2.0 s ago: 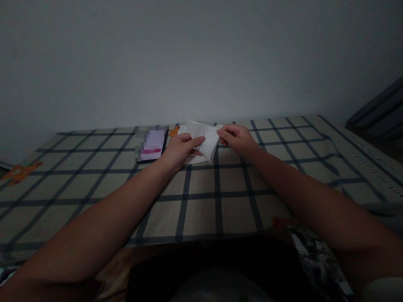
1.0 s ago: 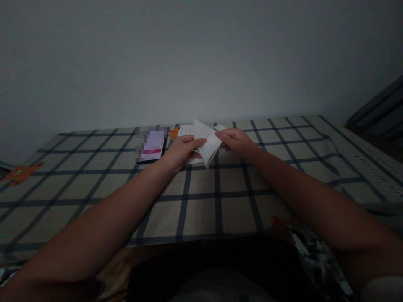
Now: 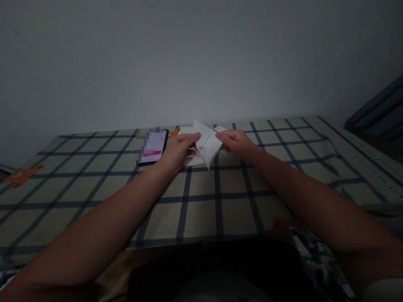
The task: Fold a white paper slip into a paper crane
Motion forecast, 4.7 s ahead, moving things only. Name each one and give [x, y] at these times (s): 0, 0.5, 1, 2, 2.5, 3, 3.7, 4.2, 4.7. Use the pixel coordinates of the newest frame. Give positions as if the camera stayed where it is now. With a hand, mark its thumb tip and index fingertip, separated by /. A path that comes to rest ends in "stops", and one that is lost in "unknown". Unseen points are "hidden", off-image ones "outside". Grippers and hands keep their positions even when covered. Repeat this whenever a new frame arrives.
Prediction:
white printed paper slip: [207, 143] [206, 146] [206, 146] [205, 148] [204, 149] [204, 149] [209, 135] [209, 135] [212, 147]
left hand: [203, 134]/[201, 143] [200, 133]/[199, 141] [199, 131]/[196, 139] [195, 129]/[191, 134] [191, 129]/[191, 131] [188, 128]/[189, 129] [207, 140]/[204, 146] [204, 139]/[201, 145] [207, 147]/[201, 154]
right hand: [215, 134]/[227, 147] [213, 136]/[227, 148] [213, 137]/[226, 148] [211, 141]/[226, 150] [211, 141]/[225, 150] [211, 141]/[226, 150] [217, 130]/[229, 144] [218, 128]/[227, 145] [213, 139]/[221, 152]

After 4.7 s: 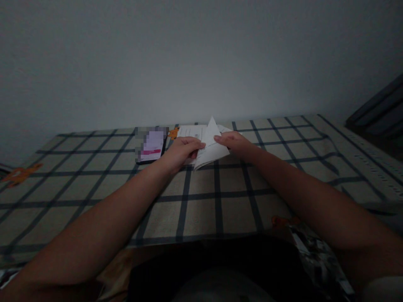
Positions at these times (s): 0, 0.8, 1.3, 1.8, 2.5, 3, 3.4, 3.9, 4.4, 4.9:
white printed paper slip: [212, 145] [214, 142] [216, 139] [219, 137] [226, 131] [217, 142] [217, 138] [220, 135] [210, 139] [209, 139]
left hand: [207, 146]/[200, 153] [211, 145]/[201, 157] [211, 150]/[205, 158] [211, 153]/[204, 161] [210, 161]/[211, 164] [209, 143]/[209, 152] [212, 152]/[209, 159] [212, 150]/[211, 157] [203, 140]/[201, 145] [205, 137]/[202, 129]
right hand: [212, 138]/[221, 150] [215, 137]/[218, 146] [217, 135]/[219, 143] [221, 131]/[224, 139] [228, 124]/[234, 132] [218, 135]/[222, 143] [217, 132]/[222, 143] [222, 129]/[229, 138] [219, 133]/[227, 146] [215, 137]/[225, 145]

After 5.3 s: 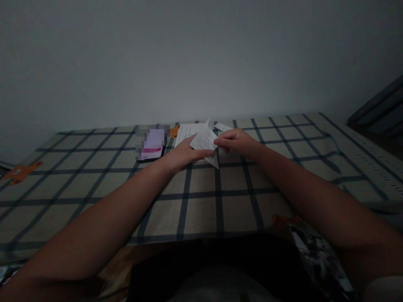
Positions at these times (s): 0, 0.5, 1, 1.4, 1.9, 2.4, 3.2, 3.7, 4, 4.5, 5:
white printed paper slip: [205, 141] [206, 131] [203, 129] [201, 125] [205, 124] [202, 119] [209, 130] [209, 132] [210, 134] [212, 130] [210, 135]
left hand: [214, 154]/[213, 141] [193, 127]/[200, 126] [196, 132]/[200, 124] [182, 118]/[202, 126] [204, 130]/[205, 140] [201, 128]/[201, 134] [210, 143]/[204, 147] [210, 147]/[206, 147] [207, 148]/[204, 151] [203, 136]/[205, 131] [201, 138]/[203, 130]
right hand: [213, 142]/[227, 151] [224, 127]/[230, 135] [225, 134]/[218, 133] [218, 130]/[218, 133] [217, 130]/[221, 135] [215, 132]/[218, 134] [213, 143]/[214, 142] [212, 147]/[208, 141] [212, 149]/[209, 143] [216, 144]/[214, 142] [217, 142]/[217, 140]

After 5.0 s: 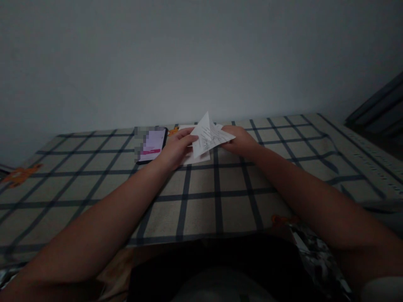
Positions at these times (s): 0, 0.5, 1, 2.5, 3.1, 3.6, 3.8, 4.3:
left hand: [200, 139]/[202, 131] [201, 141]/[198, 123] [199, 136]/[199, 133] [205, 139]/[201, 132] [206, 137]/[203, 134] [204, 136]/[202, 133] [202, 136]/[202, 132] [207, 142]/[206, 143]
right hand: [216, 144]/[216, 141] [215, 138]/[213, 132] [219, 134]/[217, 116] [215, 134]/[218, 128] [215, 133]/[216, 134] [214, 132]/[215, 132] [215, 132]/[215, 131] [215, 131]/[218, 137]

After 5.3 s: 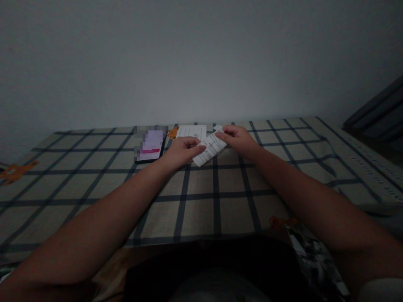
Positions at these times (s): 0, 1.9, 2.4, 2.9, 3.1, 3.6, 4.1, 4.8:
left hand: [208, 148]/[205, 151] [209, 144]/[208, 151] [209, 153]/[204, 160] [206, 145]/[200, 155] [206, 145]/[200, 156] [207, 147]/[200, 157] [208, 149]/[200, 159] [210, 151]/[201, 160]
right hand: [214, 135]/[216, 139] [209, 146]/[209, 144] [209, 149]/[208, 146] [210, 145]/[218, 149] [210, 143]/[218, 150] [211, 140]/[218, 149] [212, 139]/[217, 146] [212, 137]/[219, 141]

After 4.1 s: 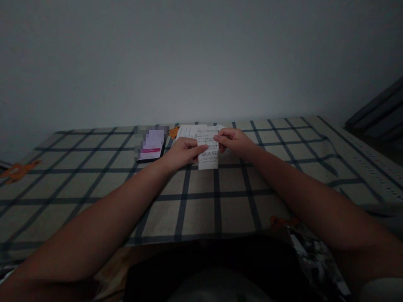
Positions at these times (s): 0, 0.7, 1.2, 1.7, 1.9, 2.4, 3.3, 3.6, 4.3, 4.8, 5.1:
white printed paper slip: [208, 148] [210, 149] [209, 152] [209, 151] [208, 152] [208, 154] [208, 142] [206, 139] [206, 137] [206, 137] [204, 141]

